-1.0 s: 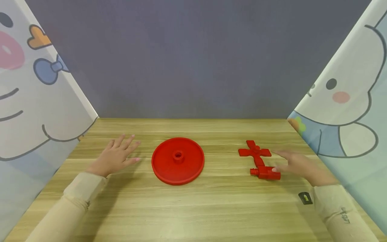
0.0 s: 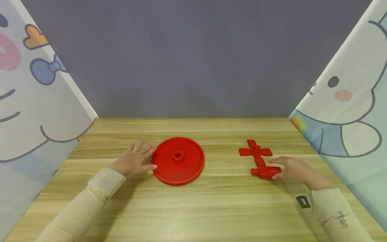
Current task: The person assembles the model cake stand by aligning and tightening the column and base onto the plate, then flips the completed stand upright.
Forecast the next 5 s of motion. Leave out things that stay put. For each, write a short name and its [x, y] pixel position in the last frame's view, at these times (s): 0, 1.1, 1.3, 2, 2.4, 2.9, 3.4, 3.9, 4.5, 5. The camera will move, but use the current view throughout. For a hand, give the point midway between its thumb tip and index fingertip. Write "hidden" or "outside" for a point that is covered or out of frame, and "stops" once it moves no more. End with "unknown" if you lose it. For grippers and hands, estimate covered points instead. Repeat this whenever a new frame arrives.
red threaded column: [267, 173] [267, 173] [267, 173] [267, 172] [267, 172] [266, 171] [262, 171] [254, 168] [238, 162] [226, 157]
right hand: [275, 175] [275, 176] [275, 175] [274, 177] [273, 177] [272, 177] [268, 174] [261, 171] [244, 166] [231, 160]

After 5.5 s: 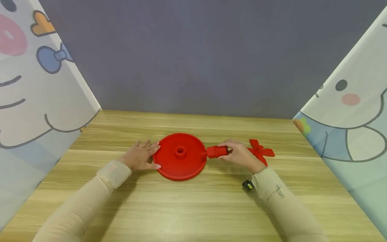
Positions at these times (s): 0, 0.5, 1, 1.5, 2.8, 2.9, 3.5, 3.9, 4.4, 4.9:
red threaded column: [215, 152] [205, 147] [197, 146] [191, 141] [184, 143] [183, 143] [179, 145] stops
right hand: [219, 155] [208, 151] [199, 149] [193, 143] [184, 140] [183, 140] [173, 141] stops

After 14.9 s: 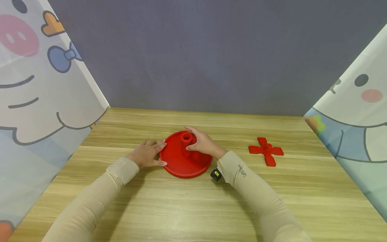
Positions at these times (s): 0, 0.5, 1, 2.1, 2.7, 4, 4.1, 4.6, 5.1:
right hand: [184, 139] [181, 141] [181, 141] [202, 140] [223, 142] [266, 143] [269, 143] [278, 146] [278, 152]

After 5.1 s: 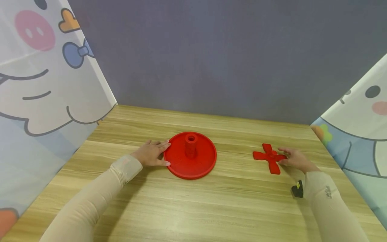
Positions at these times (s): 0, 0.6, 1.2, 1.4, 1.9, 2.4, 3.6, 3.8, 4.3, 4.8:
red cross-shaped base: [270, 157] [270, 157] [273, 154] [273, 154] [271, 156] [266, 155] [251, 137] [249, 135] [232, 130] [220, 128]
right hand: [283, 159] [281, 163] [283, 159] [284, 160] [278, 162] [279, 161] [260, 144] [257, 142] [239, 138] [227, 135]

